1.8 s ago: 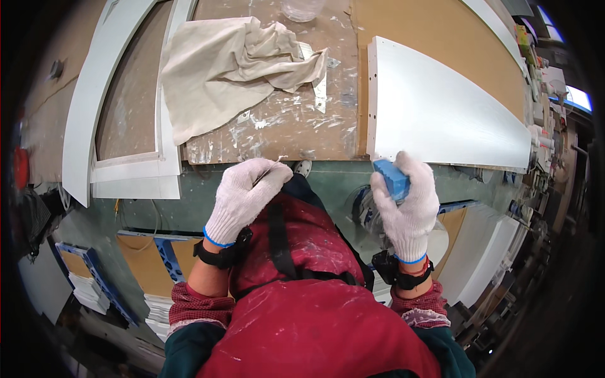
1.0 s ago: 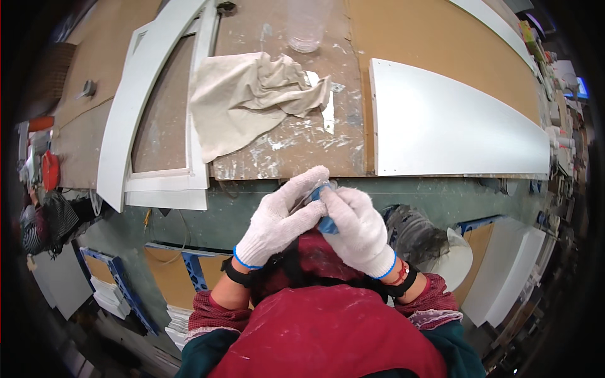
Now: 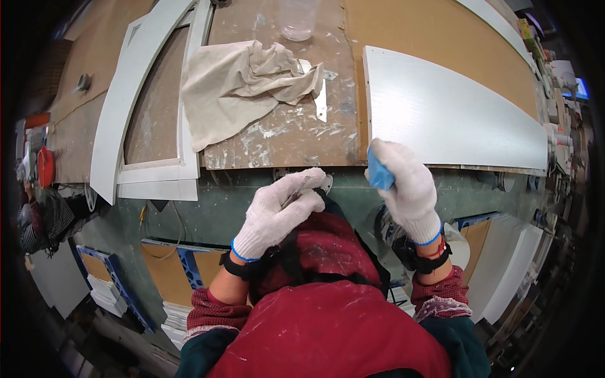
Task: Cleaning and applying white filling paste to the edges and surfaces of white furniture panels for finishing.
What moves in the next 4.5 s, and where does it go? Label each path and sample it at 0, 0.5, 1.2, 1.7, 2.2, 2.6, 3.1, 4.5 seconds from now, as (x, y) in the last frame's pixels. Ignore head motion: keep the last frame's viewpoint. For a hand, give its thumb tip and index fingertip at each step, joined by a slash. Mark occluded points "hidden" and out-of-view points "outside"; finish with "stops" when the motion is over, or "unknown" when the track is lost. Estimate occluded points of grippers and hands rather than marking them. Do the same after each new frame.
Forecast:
blue sanding block: (379, 170) (294, 190) (210, 188) (327, 101) (355, 94) (356, 96) (363, 94) (356, 94)
beige cloth rag: (244, 87) (244, 87) (307, 83) (492, 157) (455, 135) (448, 151) (439, 175) (398, 179)
small metal scraper blade: hidden hidden (181, 184) (338, 85) (363, 81) (362, 81) (368, 80) (360, 80)
left hand: (310, 198)/(317, 175) (290, 195)/(291, 156) (197, 185)/(199, 165) (348, 106)/(323, 88) (383, 108)/(351, 86) (382, 105)/(354, 91) (386, 104)/(359, 87) (383, 102)/(356, 85)
right hand: (380, 177)/(382, 145) (303, 209)/(286, 171) (449, 102)/(438, 68) (450, 149)/(448, 142) (384, 156)/(379, 153) (374, 153)/(371, 148) (381, 158)/(378, 149) (394, 157)/(390, 149)

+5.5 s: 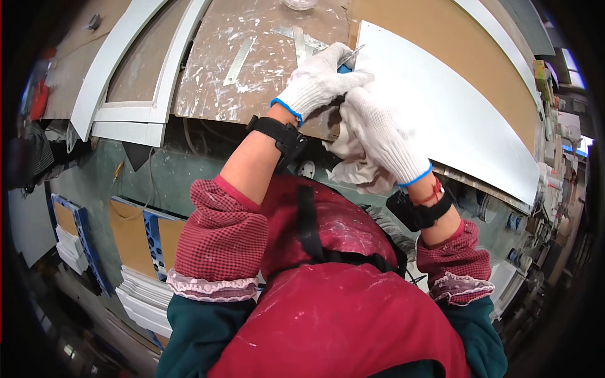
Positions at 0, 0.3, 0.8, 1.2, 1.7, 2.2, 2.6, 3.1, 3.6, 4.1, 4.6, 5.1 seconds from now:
blue sanding block: (344, 69) (338, 72) (335, 85) (334, 87) (333, 88) (332, 88) (326, 87) (328, 86) (301, 71) (262, 124) (247, 96) (211, 97)
beige cloth rag: (357, 156) (362, 154) (423, 176) (396, 168) (391, 169) (376, 167) (371, 174) (392, 168) (436, 202) (463, 129) (394, 106) (439, 66)
small metal scraper blade: (351, 56) (339, 60) (337, 60) (336, 58) (335, 59) (333, 59) (329, 56) (331, 55) (289, 38) (241, 105) (223, 88) (184, 90)
left hand: (372, 81)/(352, 65) (364, 76)/(346, 67) (361, 71)/(343, 61) (361, 70)/(346, 65) (355, 70)/(342, 62) (353, 71)/(340, 60) (355, 70)/(340, 61) (355, 68)/(340, 64) (313, 40)/(303, 42) (260, 107)/(255, 104) (245, 79)/(240, 79) (200, 77)/(200, 81)
right hand: (354, 123)/(354, 114) (356, 125)/(356, 109) (436, 143)/(437, 135) (372, 131)/(360, 123) (373, 140)/(369, 133) (358, 135)/(355, 124) (354, 141)/(357, 137) (369, 140)/(364, 127) (503, 176)/(497, 173) (456, 139)/(480, 123) (355, 136)/(343, 110) (441, 93)/(434, 79)

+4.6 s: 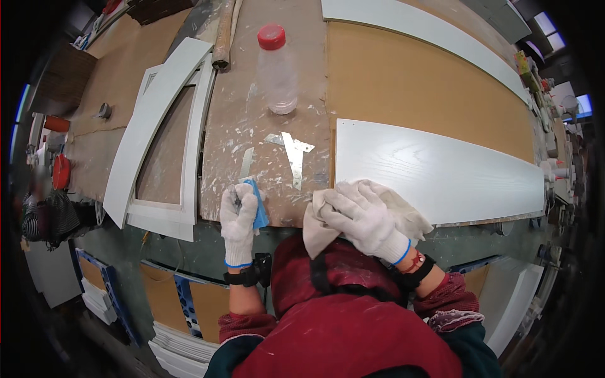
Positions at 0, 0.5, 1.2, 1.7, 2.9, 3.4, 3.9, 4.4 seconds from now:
blue sanding block: (256, 204) (228, 208) (388, 223) (470, 225) (534, 235) (539, 217) (539, 211) (538, 203)
beige cloth rag: (364, 210) (412, 146) (236, 174) (253, 186) stops
small metal scraper blade: (236, 200) (206, 204) hidden hidden (520, 192) (527, 204) (524, 210) (509, 215)
left hand: (252, 194)/(248, 188) (217, 195)/(217, 193) (163, 219)/(148, 200) (468, 231)/(476, 211) (521, 196)/(519, 189) (528, 208)/(525, 198) (524, 213)/(521, 204) (510, 215)/(508, 211)
right hand: (347, 221)/(332, 204) (421, 156)/(413, 145) (272, 177)/(274, 152) (467, 247)/(462, 217) (536, 236)/(536, 235) (539, 219)/(541, 216) (540, 213)/(541, 211) (538, 205)/(539, 205)

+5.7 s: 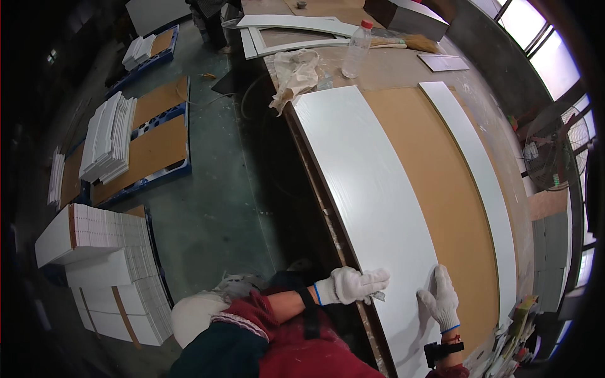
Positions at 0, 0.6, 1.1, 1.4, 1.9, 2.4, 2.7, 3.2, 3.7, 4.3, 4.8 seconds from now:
beige cloth rag: (294, 77) (294, 77) (294, 77) (294, 77) (294, 77) (302, 66) (332, 48) (325, 51) stops
wide white wood-grain panel: (378, 208) (396, 221) (420, 204) (379, 201) (375, 219) (368, 235) (373, 253) (367, 274) (374, 269) (356, 244) (361, 266)
small metal scraper blade: (376, 295) (456, 309) hidden hidden hidden hidden hidden hidden (313, 145) (317, 155) hidden
left hand: (367, 298)/(386, 282) (442, 319)/(450, 302) (469, 247)/(470, 232) (441, 262)/(440, 246) (336, 113)/(325, 95) (304, 95)/(297, 87) (337, 62)/(329, 53) (316, 127)/(328, 125) (297, 160)/(330, 140) (305, 173)/(330, 146) (345, 149)/(354, 151)
right hand: (420, 295)/(440, 268) (466, 354)/(457, 337) (489, 283)/(486, 286) (460, 294)/(455, 299) (452, 317)/(455, 313) (405, 246)/(410, 241) (391, 232)/(401, 228) (380, 289)/(396, 291) (427, 323)/(440, 325) (429, 310)/(442, 304) (397, 218)/(406, 207)

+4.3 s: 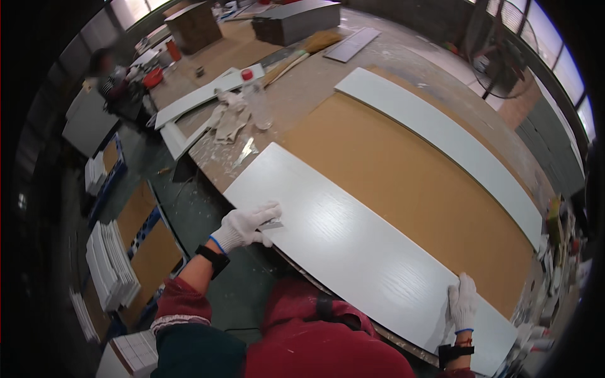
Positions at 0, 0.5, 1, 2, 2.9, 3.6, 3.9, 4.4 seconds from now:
wide white wood-grain panel: (364, 255) (380, 270) stops
small metal scraper blade: (270, 225) hidden hidden hidden (431, 337) hidden hidden hidden
small grey sandpaper piece: hidden (365, 238) (376, 207) (461, 331) hidden hidden hidden hidden
left hand: (269, 246)/(277, 210) (283, 218)/(296, 208) (309, 235)/(316, 209) (308, 226)/(303, 211) (424, 345)/(446, 320) (383, 310)/(368, 295) (261, 226)/(253, 216) (247, 159)/(243, 153)
right hand: (450, 290)/(460, 277) (363, 251)/(368, 233) (371, 210)/(359, 213) (455, 334)/(450, 331) (487, 371)/(492, 369) (511, 361)/(516, 355) (505, 338)/(509, 331) (463, 296)/(465, 288)

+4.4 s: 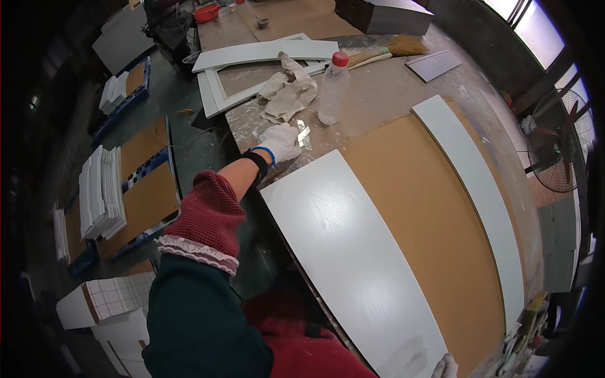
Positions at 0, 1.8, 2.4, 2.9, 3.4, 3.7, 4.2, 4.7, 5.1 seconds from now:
small grey sandpaper piece: hidden (438, 370) (431, 375) outside (419, 346) (412, 316) (277, 181) (345, 276) (387, 331)
left hand: (296, 146)/(293, 136) (304, 193)/(304, 167) (280, 171)/(275, 156) (261, 193)/(263, 176) (252, 176)/(268, 174) (209, 139)/(223, 143) (198, 123)/(213, 123) (213, 121)/(227, 122) (288, 192)/(300, 182)
right hand: (442, 364)/(446, 357) (438, 365)/(434, 370) (310, 186)/(312, 184) (424, 373)/outside (298, 227)/(301, 222) (397, 304)/(404, 303) (285, 196)/(287, 196) (252, 189)/(255, 188) (379, 332)/(377, 336)

